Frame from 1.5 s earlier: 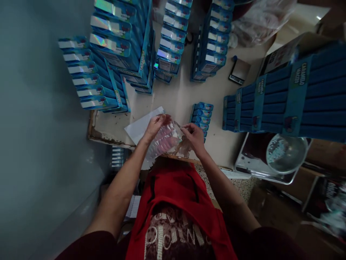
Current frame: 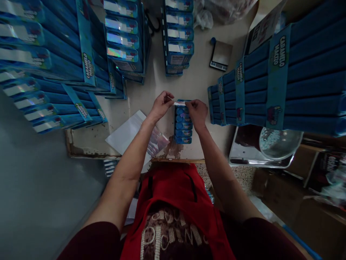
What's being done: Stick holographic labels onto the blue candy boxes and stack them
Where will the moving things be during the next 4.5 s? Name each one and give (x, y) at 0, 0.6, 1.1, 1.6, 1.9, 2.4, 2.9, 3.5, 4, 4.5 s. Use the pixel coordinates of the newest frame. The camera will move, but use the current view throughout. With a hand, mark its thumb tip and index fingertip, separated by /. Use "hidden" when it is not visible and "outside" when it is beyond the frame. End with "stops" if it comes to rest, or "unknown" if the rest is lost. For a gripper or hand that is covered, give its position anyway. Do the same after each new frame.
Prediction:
partly used holographic label sheet: (149, 141) (149, 141) (149, 141) (149, 141) (149, 141) (149, 141) (138, 141) (134, 145) (138, 146) (141, 146)
holographic label strip: hidden hidden (184, 120) (181, 115) (180, 112) stops
left hand: (173, 103)/(172, 98) (175, 102)/(170, 104) (185, 118)/(179, 120) (176, 113)/(171, 116) (174, 110)/(171, 113) (179, 109)/(174, 113) (155, 114)/(151, 111) (135, 116)/(135, 117) (142, 118)/(139, 119) (141, 118)/(139, 118)

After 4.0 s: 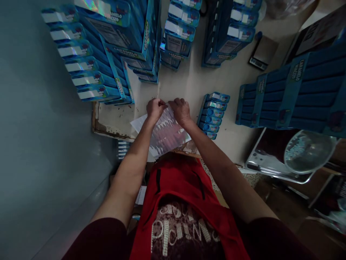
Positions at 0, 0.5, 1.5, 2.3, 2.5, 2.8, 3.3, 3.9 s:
partly used holographic label sheet: (166, 132) (166, 133) (165, 132) (166, 131) (158, 129) stops
holographic label strip: hidden hidden hidden (188, 124) (197, 128) (208, 122) (210, 112) (209, 112)
left hand: (167, 106)/(165, 106) (166, 106)/(165, 106) (166, 107)/(164, 107) (173, 106)/(170, 108) (193, 122)/(189, 121) (205, 118)/(199, 119) (206, 109)/(202, 110) (206, 110)/(201, 109)
right hand: (173, 106)/(169, 104) (179, 118)/(176, 117) (174, 112)/(169, 104) (190, 127)/(194, 129) (202, 130)/(205, 132) (215, 121)/(214, 125) (216, 112)/(216, 115) (215, 114)/(221, 114)

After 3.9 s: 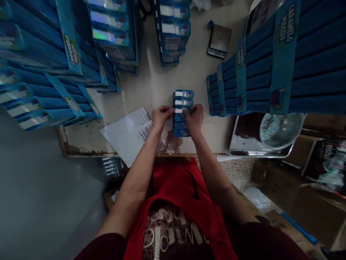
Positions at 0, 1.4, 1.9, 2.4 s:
partly used holographic label sheet: (135, 136) (135, 136) (135, 136) (145, 137)
left hand: (175, 109)/(171, 108) (189, 158)/(186, 150) (151, 163)/(151, 160) (124, 108)/(121, 99)
right hand: (185, 111)/(190, 110) (193, 157)/(195, 151) (197, 157)/(196, 157) (112, 66)/(132, 79)

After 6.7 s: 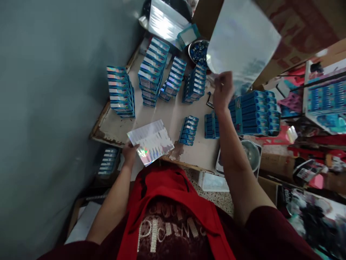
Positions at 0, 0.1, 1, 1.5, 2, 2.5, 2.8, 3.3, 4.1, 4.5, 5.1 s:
partly used holographic label sheet: (151, 142) (153, 145) (171, 149) (177, 141) (183, 144) (182, 150) (176, 155) (180, 153) (196, 151) (193, 147) (191, 152)
full holographic label sheet: hidden (223, 70) (213, 97) stops
left hand: (140, 145)/(135, 143) (142, 148)/(139, 145) (154, 150)/(137, 139) (167, 151)/(161, 145) (164, 148)/(163, 146) (175, 143)/(173, 144) (173, 145)/(173, 145) (168, 147)/(166, 147) (183, 142)/(178, 144) (180, 138)/(177, 142) (173, 142)/(173, 143)

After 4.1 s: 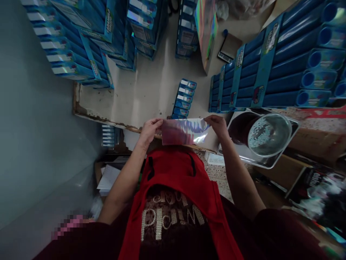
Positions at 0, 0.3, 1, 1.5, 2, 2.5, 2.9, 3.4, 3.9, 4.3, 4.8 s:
partly used holographic label sheet: (185, 131) (181, 126) (180, 131) (179, 133) (142, 115) (138, 109) stops
holographic label strip: hidden hidden hidden hidden (172, 121) (176, 113) (179, 108) (179, 104) stops
holographic label strip: hidden hidden hidden hidden (175, 141) (181, 127) (184, 120) (183, 117) (182, 115) (182, 116) (177, 113)
left hand: (167, 119)/(164, 121) (165, 114)/(163, 118) (158, 119)/(158, 120) (165, 125)/(162, 126) (126, 98)/(126, 95) (170, 107)/(171, 109) (175, 105)/(172, 107) (174, 101)/(171, 102) (176, 102)/(171, 102) (178, 112)/(175, 112) (173, 111)/(169, 113)
right hand: (204, 118)/(205, 121) (179, 118)/(176, 113) (166, 132)/(164, 131) (162, 129)/(161, 129) (173, 124)/(175, 126) (180, 113)/(182, 117) (185, 107)/(185, 111) (185, 103)/(184, 107) (185, 102)/(192, 106) (186, 102)/(192, 109) (182, 111)/(190, 113)

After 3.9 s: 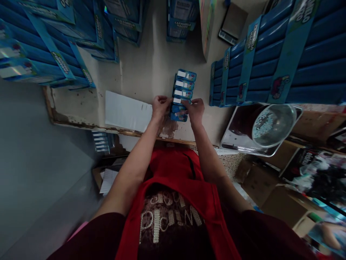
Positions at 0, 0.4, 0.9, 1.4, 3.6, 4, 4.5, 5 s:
partly used holographic label sheet: (129, 112) (129, 112) (129, 112) (129, 112) (140, 114) (137, 109) stops
holographic label strip: (182, 113) (182, 116) (176, 112) (175, 109) stops
holographic label strip: hidden hidden hidden hidden hidden (139, 124) (161, 122) (174, 117)
left hand: (173, 98)/(167, 98) (178, 112)/(174, 111) (172, 110)/(167, 113) (171, 107)/(167, 109) (113, 108)/(115, 110) (117, 109)/(120, 109) (158, 117)/(154, 120) (171, 115)/(167, 119)
right hand: (184, 98)/(191, 102) (186, 99)/(193, 105) (182, 110)/(190, 110) (182, 108)/(188, 108) (124, 121)/(123, 119) (144, 125)/(146, 125) (166, 121)/(167, 124) (180, 115)/(181, 119)

